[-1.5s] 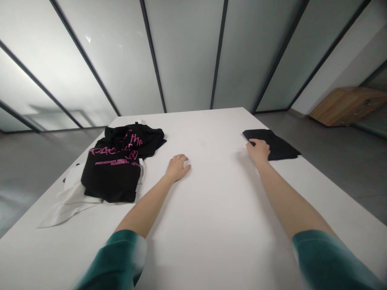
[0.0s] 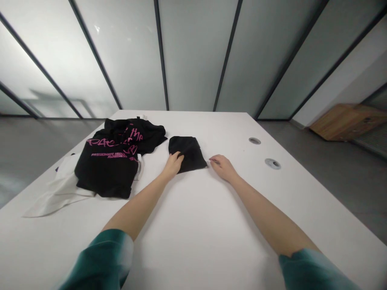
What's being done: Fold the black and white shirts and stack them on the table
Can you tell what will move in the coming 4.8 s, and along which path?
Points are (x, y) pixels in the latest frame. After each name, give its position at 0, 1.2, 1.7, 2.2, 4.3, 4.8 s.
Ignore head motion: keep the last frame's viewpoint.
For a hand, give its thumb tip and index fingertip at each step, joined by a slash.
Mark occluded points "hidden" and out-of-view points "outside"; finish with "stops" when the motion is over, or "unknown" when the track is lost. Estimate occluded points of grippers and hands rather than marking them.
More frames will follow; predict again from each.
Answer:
black Nike T-shirt: (187, 154) (210, 164) (198, 165) (199, 163) (112, 137) (116, 152)
left hand: (183, 156)/(186, 155) (194, 163)/(192, 164) (194, 158)/(193, 164) (153, 148)/(149, 143) (126, 117)/(111, 108) (128, 167)/(112, 164)
right hand: (211, 163)/(208, 161) (222, 152)/(216, 152) (196, 174)/(195, 169) (243, 152)/(245, 148) (228, 154)/(225, 158) (225, 155)/(222, 159)

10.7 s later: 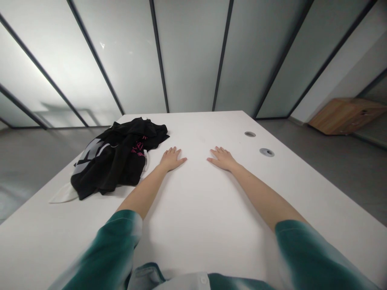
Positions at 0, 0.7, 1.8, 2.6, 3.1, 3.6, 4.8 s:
black Nike T-shirt: (112, 157) (112, 157) (110, 150) (179, 156) (191, 157) (192, 147) (204, 163)
right hand: (207, 159)/(210, 151) (209, 158)/(211, 151) (209, 158)/(210, 151) (213, 150)/(214, 153) (227, 141)/(223, 138) (254, 126)/(254, 125) (238, 143)/(232, 144)

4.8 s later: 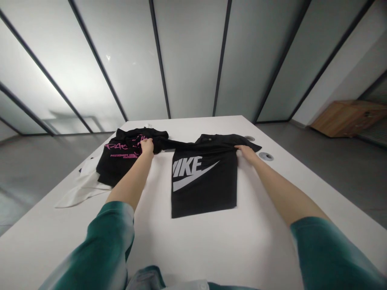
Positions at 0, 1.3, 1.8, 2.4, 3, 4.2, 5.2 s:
black Nike T-shirt: (204, 168) (200, 168) (201, 166) (206, 166) (206, 163) (208, 152) (208, 162)
right hand: (238, 148)/(232, 148) (215, 153)/(212, 157) (233, 141)/(223, 142) (289, 122)/(279, 125) (225, 161)/(227, 153) (242, 148)/(239, 151) (223, 159)/(227, 152)

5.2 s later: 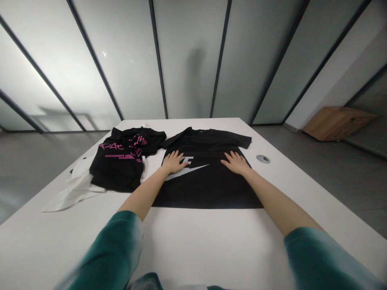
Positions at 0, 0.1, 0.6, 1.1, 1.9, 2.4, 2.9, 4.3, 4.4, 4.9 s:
black Nike T-shirt: (206, 164) (206, 165) (208, 174) (205, 174) (203, 178) (203, 178) hidden (201, 179) stops
left hand: (188, 162)/(182, 154) (187, 164)/(182, 155) (188, 172)/(182, 165) (188, 160)/(181, 153) (186, 163)/(179, 154) stops
right hand: (221, 160)/(225, 153) (221, 162)/(226, 155) (224, 171)/(228, 162) (216, 162)/(219, 155) (215, 165)/(218, 157) (248, 147)/(254, 149) unknown

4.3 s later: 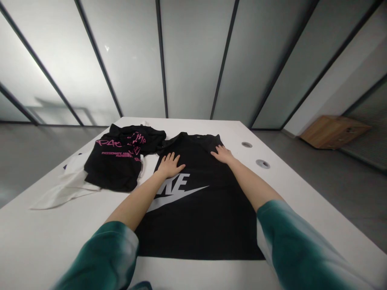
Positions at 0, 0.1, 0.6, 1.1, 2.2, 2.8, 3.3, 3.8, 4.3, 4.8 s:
right hand: (211, 151)/(215, 146) (211, 153)/(212, 148) (205, 150)/(207, 146) (206, 151)/(209, 147) (212, 165)/(212, 159) stops

